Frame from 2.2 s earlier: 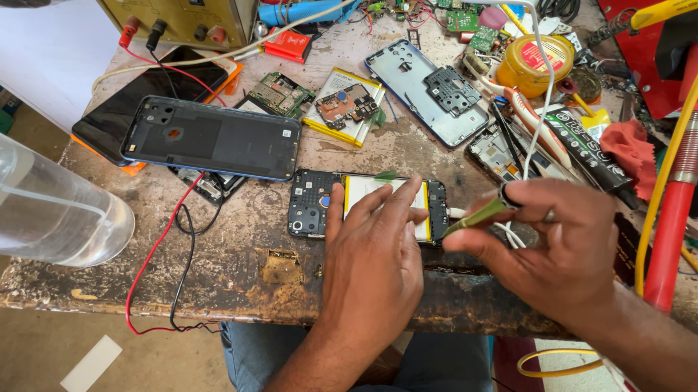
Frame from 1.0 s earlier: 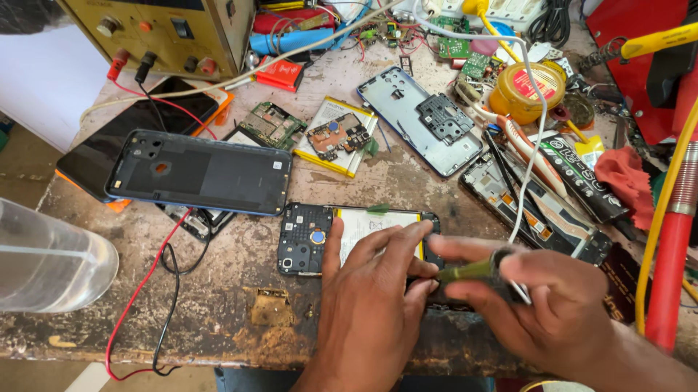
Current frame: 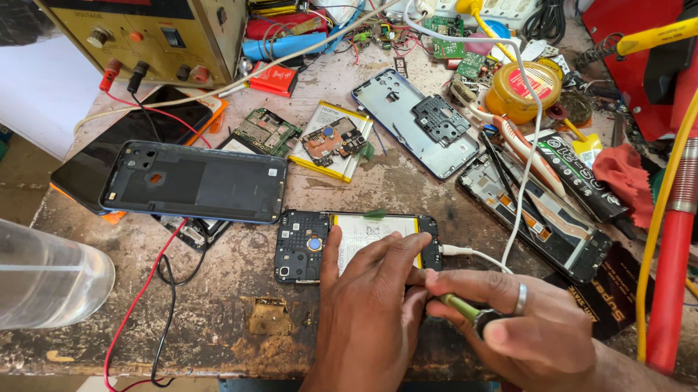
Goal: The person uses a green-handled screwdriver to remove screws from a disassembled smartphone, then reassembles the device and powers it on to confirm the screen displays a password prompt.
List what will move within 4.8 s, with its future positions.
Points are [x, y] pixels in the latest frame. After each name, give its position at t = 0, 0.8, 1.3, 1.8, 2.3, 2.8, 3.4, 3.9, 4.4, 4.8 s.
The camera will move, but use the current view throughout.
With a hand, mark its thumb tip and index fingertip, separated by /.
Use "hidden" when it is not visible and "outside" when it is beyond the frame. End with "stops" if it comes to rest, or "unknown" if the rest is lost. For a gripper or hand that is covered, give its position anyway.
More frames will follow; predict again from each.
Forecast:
green-handled screwdriver: [465, 309] [436, 80] [442, 75] [458, 73] [458, 69] [445, 90] [466, 103] [493, 75] [478, 86] [444, 104]
small black plastic cover plate: [440, 120] [440, 120] [440, 120] [440, 120] [440, 120] [440, 120] [438, 119] [448, 106] [434, 114] [435, 123]
left hand: [422, 291]/[423, 233] [425, 300]/[431, 264] [426, 305]/[435, 268] [425, 284]/[426, 257] [418, 152]/[409, 146] [379, 155]/[398, 121] [366, 153]/[385, 144] [413, 179]/[414, 164] [388, 150]/[390, 122] [373, 162]/[389, 162]
right hand: [444, 306]/[473, 293] [419, 111]/[454, 45] [425, 102]/[465, 31] [439, 96]/[484, 27] [441, 96]/[490, 22] [434, 117]/[455, 35] [443, 147]/[452, 67] [463, 93]/[466, 70] [443, 112]/[458, 69] [416, 156]/[438, 86]

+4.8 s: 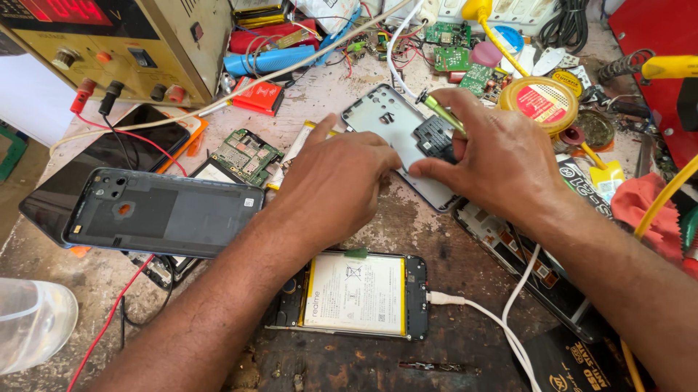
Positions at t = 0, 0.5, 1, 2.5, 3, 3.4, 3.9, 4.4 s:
green-handled screwdriver: [448, 117] [463, 126] [447, 158] [507, 99] [412, 177] [466, 121] [456, 160] [462, 145]
small black plastic cover plate: [437, 137] [437, 137] [444, 130] [492, 70] [431, 145] [431, 145] [432, 142] [432, 139]
phone back cover with silver interior: [404, 144] [404, 144] [410, 133] [446, 69] [400, 140] [402, 149] stops
left hand: [369, 178]/[388, 177] [309, 104]/[324, 82] [364, 172]/[347, 126] [338, 153]/[331, 141] [336, 161]/[330, 138] [338, 164]/[328, 144] [313, 167]/[288, 141] [348, 207]/[324, 128]
right hand: [417, 171]/[442, 96] [427, 161]/[451, 147] [430, 188]/[456, 184] [488, 139]/[509, 130] [408, 201]/[427, 190] [441, 134]/[452, 145] [431, 176]/[448, 127] [442, 152]/[451, 125]

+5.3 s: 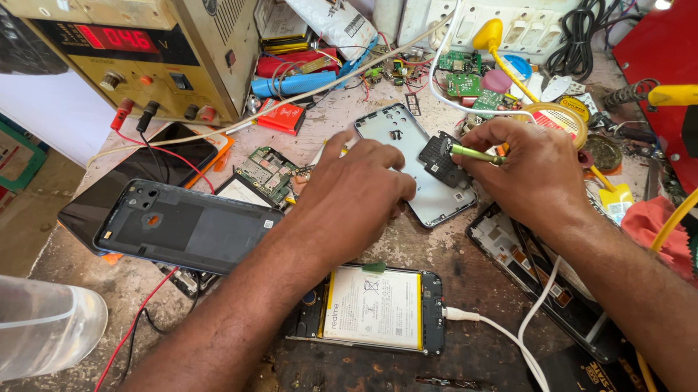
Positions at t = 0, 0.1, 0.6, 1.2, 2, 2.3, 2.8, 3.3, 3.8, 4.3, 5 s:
green-handled screwdriver: [481, 156] [481, 157] [475, 139] [529, 137] [524, 143] [485, 164] [524, 110] [501, 124] [468, 128] [464, 139] [463, 139]
left hand: [393, 205]/[405, 202] [396, 208]/[403, 208] [388, 200]/[396, 188] [379, 197]/[385, 189] [361, 181]/[372, 176] [354, 179]/[380, 163] [368, 189]/[392, 172] [370, 203]/[387, 169] [357, 183]/[377, 167] [366, 186]/[384, 173] [363, 184]/[383, 171]
right hand: [456, 155]/[471, 140] [457, 159]/[474, 146] [456, 147]/[459, 151] [507, 172]/[522, 152] [508, 174]/[528, 145] [456, 198]/[481, 162] [500, 119]/[496, 114] [493, 133]/[487, 122] [459, 154]/[481, 94] [449, 160]/[494, 105] [455, 158]/[495, 110]

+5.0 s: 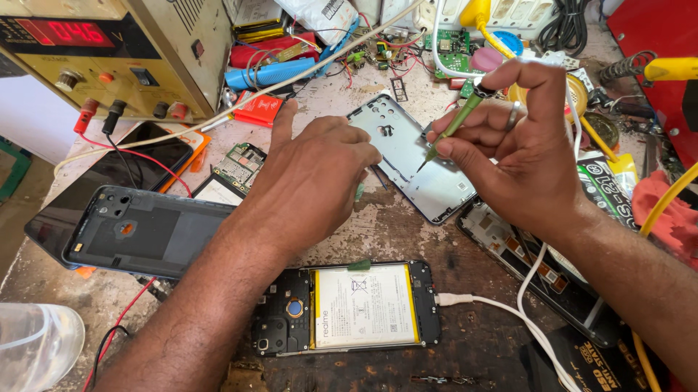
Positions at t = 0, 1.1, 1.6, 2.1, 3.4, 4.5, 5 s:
green-handled screwdriver: [454, 124] [445, 138] [477, 103] [482, 105] [484, 202] [462, 244] [469, 264]
left hand: [353, 177]/[373, 162] [371, 183]/[383, 160] [427, 198]/[418, 189] [427, 191]/[416, 179] [403, 286]/[414, 159] [392, 301]/[417, 156] [392, 301]/[419, 159]
right hand: [447, 145]/[486, 93] [440, 160]/[471, 98] [462, 127]/[522, 50] [468, 129]/[547, 64] [487, 223]/[533, 143] [461, 276]/[491, 207] [456, 287]/[485, 231]

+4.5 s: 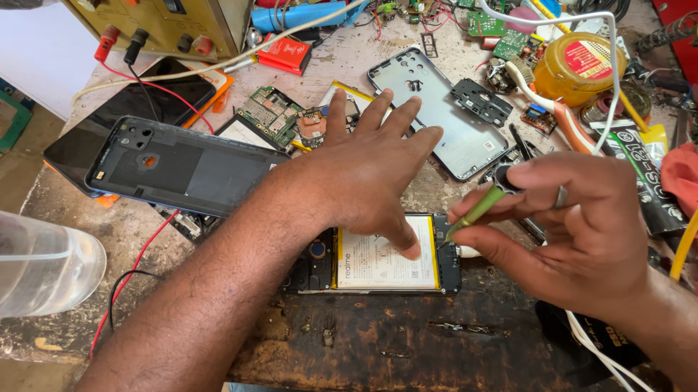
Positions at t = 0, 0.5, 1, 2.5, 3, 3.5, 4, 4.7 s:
green-handled screwdriver: [480, 207] [486, 226] [493, 219] [475, 223] [472, 219] [495, 195] [489, 189] [557, 147]
opened smartphone with exposed battery: [370, 253] [370, 253] [368, 252] [368, 254] [365, 251] [362, 250] [372, 240] [446, 119]
white charging cable: [469, 252] [469, 252] [469, 252] [469, 252] [469, 252] [469, 252] [530, 253] [543, 233]
left hand: [402, 263]/[437, 122] [402, 263]/[439, 125] [401, 262]/[437, 124] [399, 265]/[430, 134] [398, 260]/[427, 132] [355, 309]/[351, 186] [358, 291]/[361, 190] [390, 126]/[341, 7]
right hand: [475, 240]/[515, 169] [469, 249]/[508, 192] [469, 248]/[507, 200] [467, 245]/[510, 192] [460, 232]/[505, 182] [460, 220]/[446, 164] [475, 207]/[444, 197] [526, 167]/[508, 158]

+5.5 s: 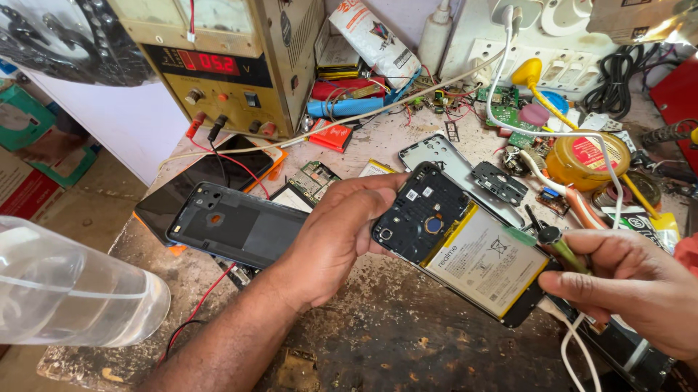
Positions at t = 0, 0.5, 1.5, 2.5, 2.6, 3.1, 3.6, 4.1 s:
green-handled screwdriver: [570, 257] [584, 253] [592, 255] [590, 252] [590, 252] [592, 251] [597, 247] [592, 251]
white charging cable: [569, 332] [573, 324] [578, 319] [582, 315] [582, 315] [582, 314] [582, 309] [587, 317]
left hand: [382, 196]/[409, 187] [388, 204]/[415, 187] [396, 209]/[415, 214] [385, 185]/[415, 205] [384, 189]/[420, 205] [392, 203]/[424, 204] [407, 214]/[432, 213] [404, 202]/[414, 211]
right hand: [550, 277]/[548, 268] [560, 270]/[560, 260] [558, 270]/[554, 255] [559, 260]/[553, 250] [560, 261]/[553, 249] [562, 266]/[555, 250] stops

